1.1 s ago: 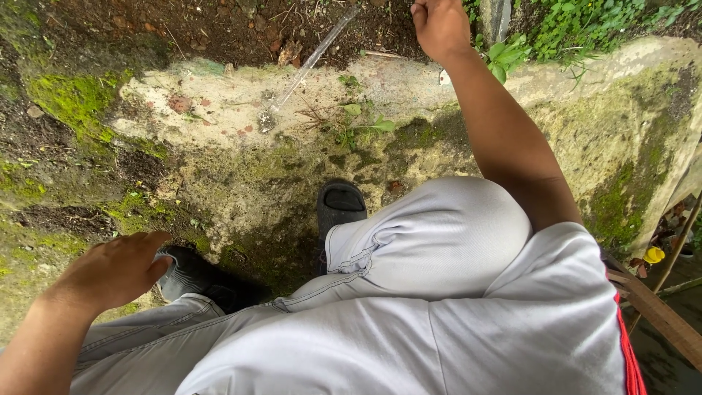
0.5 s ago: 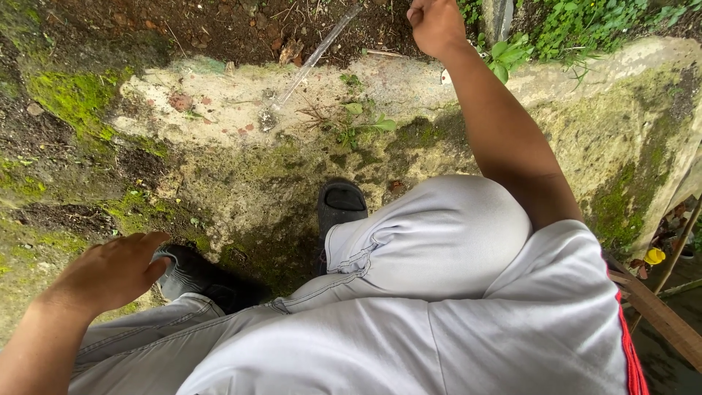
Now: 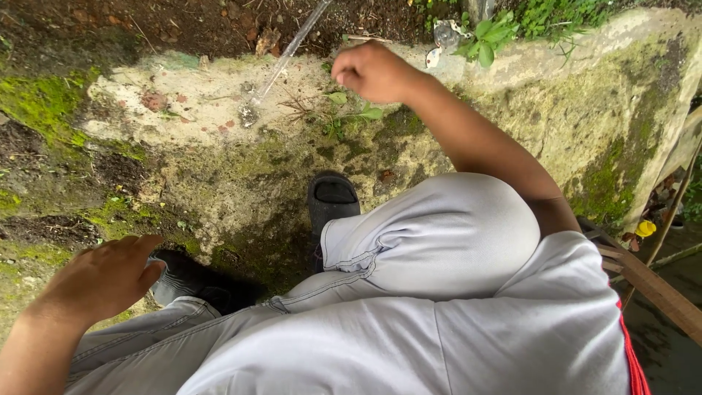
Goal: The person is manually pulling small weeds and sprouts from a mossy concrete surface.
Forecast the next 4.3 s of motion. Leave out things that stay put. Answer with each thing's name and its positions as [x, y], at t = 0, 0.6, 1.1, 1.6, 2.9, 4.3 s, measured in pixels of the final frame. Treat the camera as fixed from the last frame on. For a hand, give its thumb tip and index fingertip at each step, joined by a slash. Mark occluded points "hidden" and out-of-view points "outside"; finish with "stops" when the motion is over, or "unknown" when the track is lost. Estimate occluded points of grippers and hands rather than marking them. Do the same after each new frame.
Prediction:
right hand: [338, 78]/[336, 85] [433, 12]/[448, 21] [429, 19]/[443, 33] [434, 32]/[439, 41] outside outside

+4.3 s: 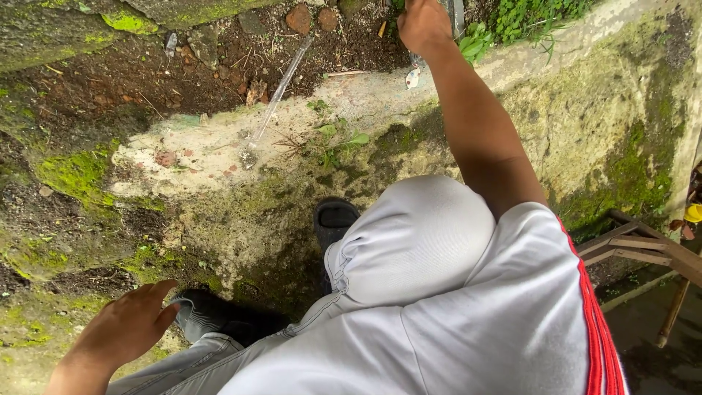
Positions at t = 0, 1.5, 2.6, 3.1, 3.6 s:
small green leafy weed clump: [399, 8] [385, 24] hidden hidden hidden
right hand: [402, 17]/[408, 17] [409, 33]/[403, 24] unknown

